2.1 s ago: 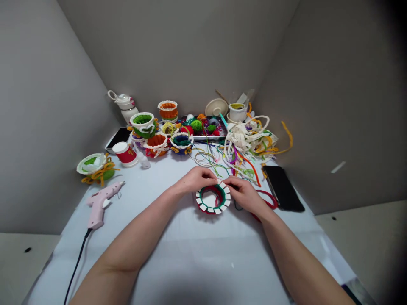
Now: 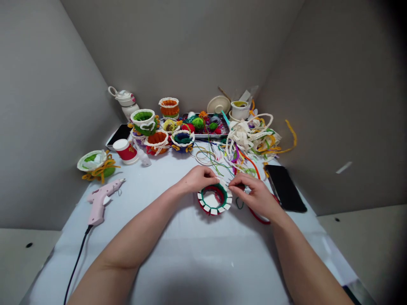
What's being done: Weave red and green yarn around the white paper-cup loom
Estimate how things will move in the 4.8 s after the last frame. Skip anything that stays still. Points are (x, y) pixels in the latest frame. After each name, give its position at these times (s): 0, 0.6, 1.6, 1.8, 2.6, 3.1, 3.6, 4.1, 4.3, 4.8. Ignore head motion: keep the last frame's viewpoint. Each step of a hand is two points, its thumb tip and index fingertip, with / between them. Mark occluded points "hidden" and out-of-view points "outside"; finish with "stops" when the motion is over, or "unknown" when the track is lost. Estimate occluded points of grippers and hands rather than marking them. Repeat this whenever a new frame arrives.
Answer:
paper-cup loom woven with red and green yarn: (214, 197) (213, 197) (157, 167) (152, 165) (162, 185) (193, 194) (193, 190) (193, 190) (194, 189) (195, 186)
green yarn strand: (238, 199) (239, 206) (223, 184) (223, 184) (217, 182) (220, 190) stops
left hand: (221, 181)/(215, 184) (218, 181)/(217, 182) (157, 142)/(155, 150) (154, 139)/(154, 146) (173, 165)/(169, 167) (199, 177)/(195, 180) (196, 174)/(194, 177) (194, 174)/(194, 177) (194, 173)/(194, 176) (193, 171)/(193, 174)
right hand: (232, 187)/(231, 190) (227, 188)/(224, 192) (270, 221)/(264, 207) (272, 217)/(276, 209) (256, 126)/(252, 139) (206, 159)/(200, 155) (201, 171)/(202, 177) (204, 179)/(202, 180) (203, 175)/(204, 176) (203, 172)/(204, 178)

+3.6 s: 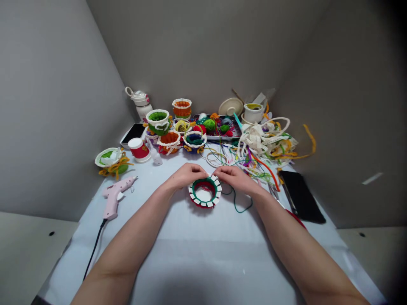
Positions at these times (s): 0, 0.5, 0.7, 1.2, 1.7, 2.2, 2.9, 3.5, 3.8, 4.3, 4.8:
green yarn strand: (235, 195) (234, 196) (233, 196) (234, 196) (233, 196) (234, 196) (235, 204) (234, 207) (233, 199) (233, 201) (234, 204)
right hand: (215, 174)/(214, 180) (217, 181)/(215, 182) (216, 177)/(217, 179) (216, 175)/(216, 180) (215, 175)/(218, 181) (219, 177)/(219, 181) (218, 183)/(218, 186) (216, 182)/(216, 184) (221, 180)/(222, 182) (222, 183)/(222, 186) (220, 188)/(219, 191)

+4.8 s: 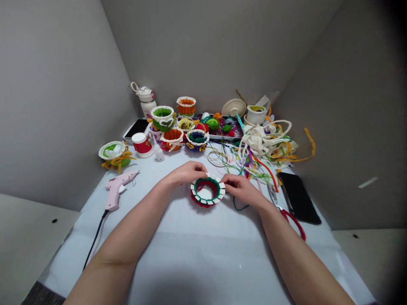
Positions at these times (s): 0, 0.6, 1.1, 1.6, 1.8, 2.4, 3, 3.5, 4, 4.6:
left hand: (208, 177)/(207, 178) (211, 177)/(208, 181) (214, 178)/(211, 180) (214, 177)/(210, 179) (213, 176)/(210, 179) (218, 181)/(215, 183) (215, 178)/(211, 180) (211, 179)/(208, 180) (214, 179)/(208, 183) (217, 180)/(212, 182)
right hand: (221, 185)/(220, 188) (220, 184)/(217, 186) (224, 184)/(222, 186) (229, 184)/(227, 187) (230, 187)/(230, 192) (221, 189)/(220, 192) (227, 185)/(226, 188) (226, 192)/(225, 196) (224, 192)/(222, 196) (225, 189)/(224, 192)

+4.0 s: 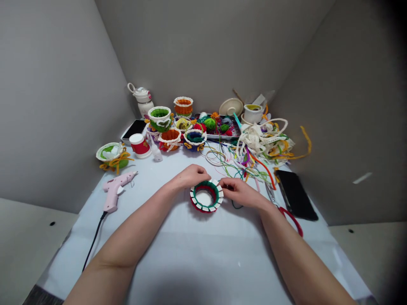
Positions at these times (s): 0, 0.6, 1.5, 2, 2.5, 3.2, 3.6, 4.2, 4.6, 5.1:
right hand: (221, 192)/(219, 195) (223, 188)/(221, 191) (227, 191)/(226, 196) (222, 191)/(220, 194) (223, 190)/(221, 194) (227, 188)/(226, 192) (231, 191)/(230, 196) (231, 194)/(231, 200) (225, 193)/(228, 198) (226, 189)/(224, 193)

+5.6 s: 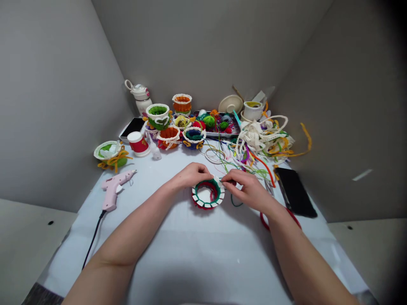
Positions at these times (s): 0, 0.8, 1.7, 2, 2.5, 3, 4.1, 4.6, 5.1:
right hand: (226, 183)/(223, 186) (227, 189)/(226, 193) (221, 187)/(221, 192) (225, 186)/(222, 188) (228, 183)/(226, 186) (229, 187)/(228, 190) (229, 187)/(225, 188) (230, 186)/(228, 190) (233, 191)/(232, 195)

